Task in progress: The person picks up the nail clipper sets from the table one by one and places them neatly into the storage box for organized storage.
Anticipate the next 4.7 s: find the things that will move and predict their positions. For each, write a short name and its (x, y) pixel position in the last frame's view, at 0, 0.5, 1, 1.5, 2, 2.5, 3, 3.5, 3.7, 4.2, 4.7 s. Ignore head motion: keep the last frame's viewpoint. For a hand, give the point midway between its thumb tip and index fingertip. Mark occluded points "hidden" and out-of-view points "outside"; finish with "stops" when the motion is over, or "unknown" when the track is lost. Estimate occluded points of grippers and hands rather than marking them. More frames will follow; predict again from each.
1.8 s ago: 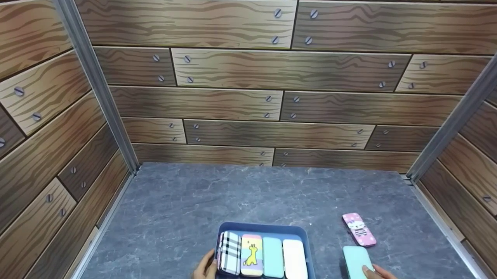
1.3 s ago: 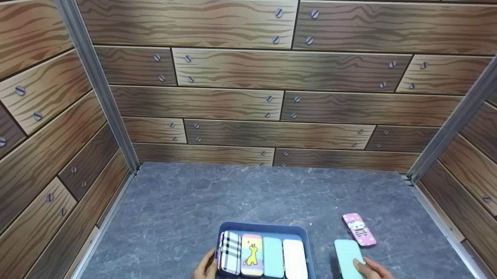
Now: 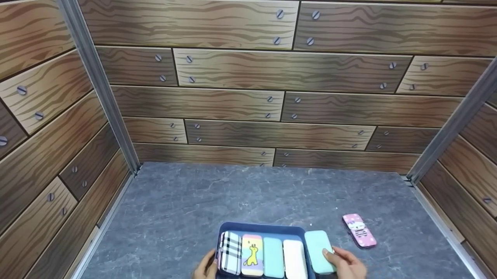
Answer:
mint green nail clipper case: (320, 252) (309, 250) (296, 251) (284, 253) (276, 254) stops
right hand: (330, 247) (321, 245) (307, 247) (296, 250) (288, 252) (286, 254) stops

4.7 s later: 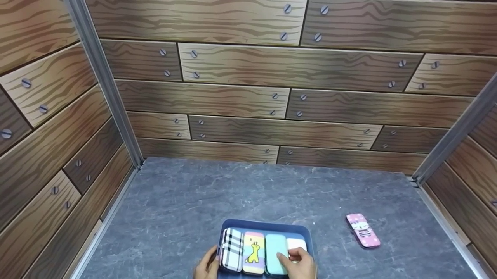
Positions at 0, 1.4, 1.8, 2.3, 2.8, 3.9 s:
right hand: (289, 254) (289, 255) (289, 255) (289, 255) (293, 251) (318, 247)

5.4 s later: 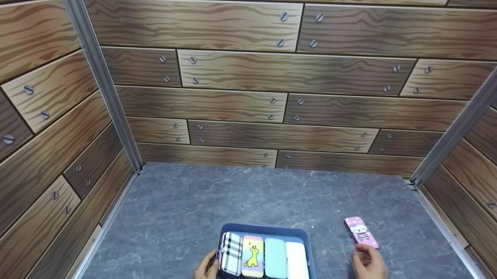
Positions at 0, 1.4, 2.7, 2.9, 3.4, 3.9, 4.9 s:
pink cartoon nail clipper case: (362, 233) (359, 233) (362, 237) (362, 237) (359, 231) (350, 228) (331, 235)
right hand: (359, 249) (367, 240) (369, 245) (368, 244) (365, 238) (357, 235) (337, 241)

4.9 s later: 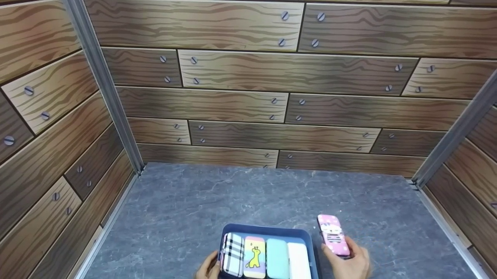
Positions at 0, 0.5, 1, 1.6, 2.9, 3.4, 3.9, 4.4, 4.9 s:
pink cartoon nail clipper case: (333, 236) (319, 243) (309, 253) (304, 259) (301, 260) stops
left hand: (227, 256) (227, 256) (227, 256) (227, 256) (227, 257) (227, 256) (227, 256) (242, 258) (242, 258)
right hand: (339, 242) (326, 250) (317, 261) (311, 266) (306, 270) (305, 270) (300, 269) stops

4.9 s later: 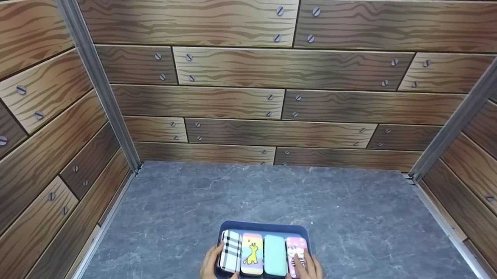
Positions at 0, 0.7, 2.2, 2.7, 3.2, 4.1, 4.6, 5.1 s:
mint green nail clipper case: (275, 256) (275, 256) (275, 256) (275, 255) (279, 250) (285, 233) stops
pink cartoon nail clipper case: (298, 257) (298, 257) (298, 258) (299, 257) (301, 252) (306, 233) stops
blue storage box: (264, 254) (264, 254) (264, 254) (264, 253) (268, 249) (276, 235) stops
left hand: (240, 255) (242, 257) (231, 257) (230, 257) (236, 252) (247, 236) (246, 233) (241, 230)

